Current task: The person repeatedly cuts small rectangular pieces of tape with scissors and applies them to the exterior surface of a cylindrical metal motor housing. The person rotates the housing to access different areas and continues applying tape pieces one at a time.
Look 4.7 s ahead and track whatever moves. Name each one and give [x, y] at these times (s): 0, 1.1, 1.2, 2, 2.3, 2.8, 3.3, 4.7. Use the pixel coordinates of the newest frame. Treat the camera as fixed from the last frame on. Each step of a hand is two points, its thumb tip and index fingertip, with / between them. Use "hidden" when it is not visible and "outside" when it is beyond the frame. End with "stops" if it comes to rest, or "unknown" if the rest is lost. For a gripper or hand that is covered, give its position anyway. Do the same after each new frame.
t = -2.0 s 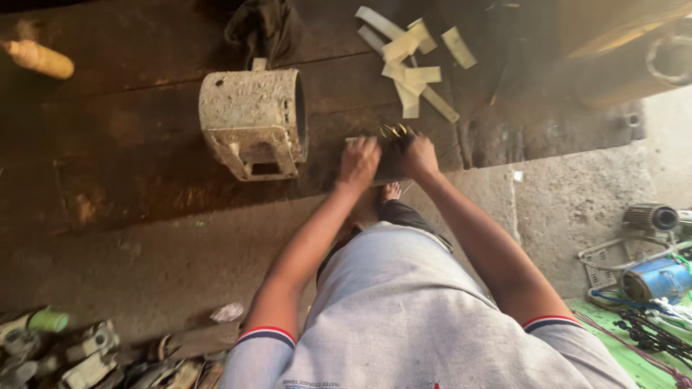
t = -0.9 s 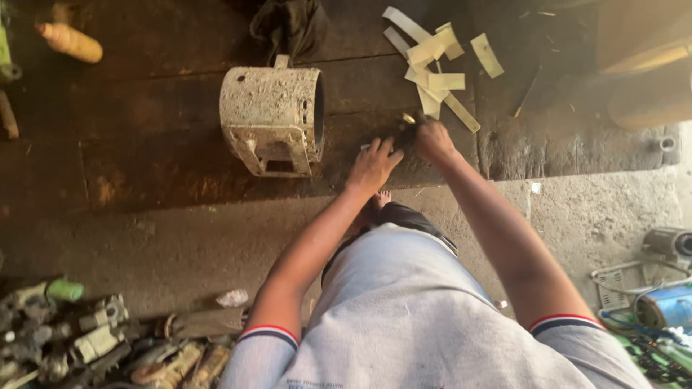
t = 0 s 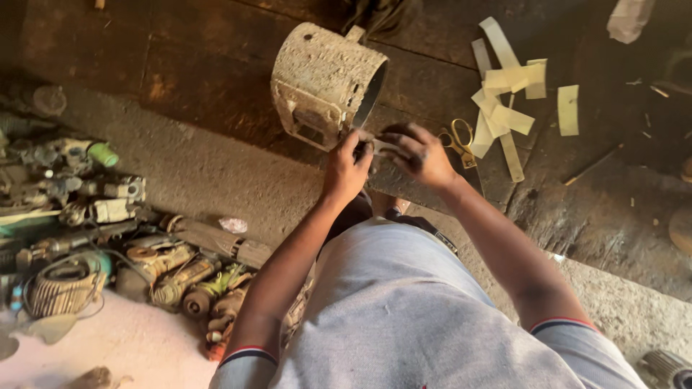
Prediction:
cylindrical metal motor housing: [328, 86] [328, 86] [328, 86] [328, 86] [328, 86] [339, 75] [344, 75] [361, 79]
small translucent tape piece: [377, 145] hidden hidden [376, 95] hidden hidden hidden hidden
left hand: [371, 145]/[367, 140] [351, 166]/[350, 156] [350, 167]/[350, 157] [336, 157]/[338, 149] [314, 145]/[317, 138] [274, 81]/[272, 69] [320, 75]/[331, 76] [348, 36]/[324, 42]
right hand: [387, 156]/[384, 135] [376, 99]/[380, 86] [373, 94]/[379, 79] [377, 104]/[381, 98] [376, 103]/[376, 94] [378, 110]/[382, 93] [388, 120]/[389, 92] [408, 86]/[367, 97]

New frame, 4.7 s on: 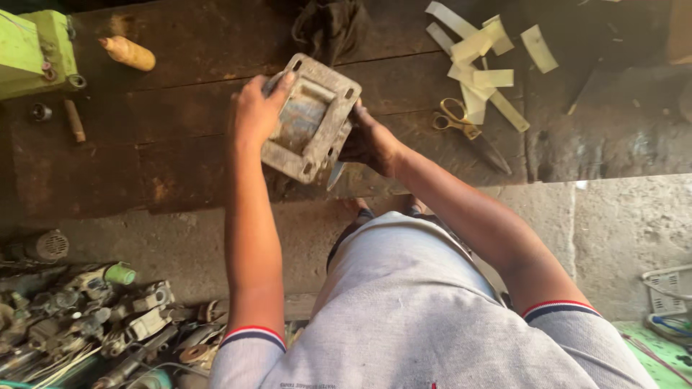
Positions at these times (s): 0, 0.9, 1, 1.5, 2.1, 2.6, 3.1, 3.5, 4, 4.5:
cylindrical metal motor housing: [309, 119] [291, 135] [280, 135] [282, 136] [282, 143] [279, 147] [277, 145] [280, 146] [300, 152] [319, 107]
small translucent tape piece: [494, 78] [484, 80] [483, 81] [477, 82] [497, 81] [467, 114] [450, 135] [448, 137] [438, 146] [439, 147]
left hand: [288, 78]/[271, 90] [254, 95]/[233, 106] [240, 92]/[216, 99] [237, 100]/[220, 104] [242, 105]/[237, 123] [241, 107]/[233, 124] [234, 105]/[230, 125] [242, 106]/[237, 125] [273, 101]/[264, 115] [313, 48]/[291, 20]
right hand: [361, 99]/[330, 120] [475, 87]/[477, 68] [475, 87]/[478, 65] [477, 91]/[484, 65] [503, 82]/[497, 62] [473, 107]/[482, 88] [455, 129]/[457, 115] [453, 131]/[454, 116] [445, 136]/[447, 125] [447, 139]/[449, 128]

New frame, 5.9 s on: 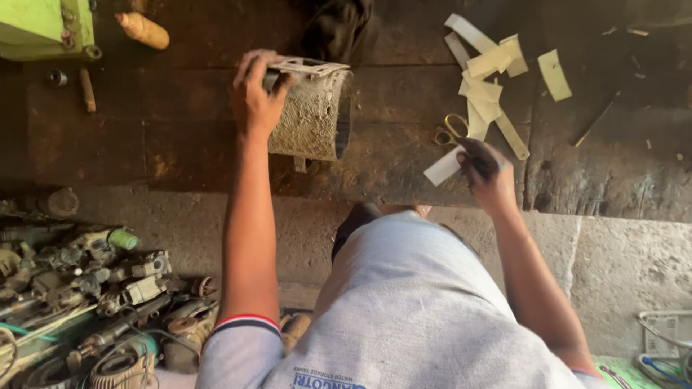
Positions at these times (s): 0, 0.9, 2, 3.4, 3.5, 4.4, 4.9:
brass-handled scissors: [464, 148] [464, 148] [464, 148] [464, 148] [464, 148] [464, 148] [450, 158]
small translucent tape piece: [446, 166] [425, 179] [431, 200] [407, 195] [409, 194] [422, 170] [407, 151]
left hand: [296, 65]/[276, 52] [423, 184]/[422, 176] [425, 192]/[425, 185] [401, 188]/[406, 183] [404, 185]/[408, 177] [424, 158]/[421, 156] [421, 177]/[420, 159]
right hand: [459, 156]/[461, 141] [432, 186]/[431, 178] [440, 193]/[440, 185] [413, 193]/[419, 188] [415, 188]/[420, 183] [434, 165]/[438, 157] [445, 152]/[450, 143]

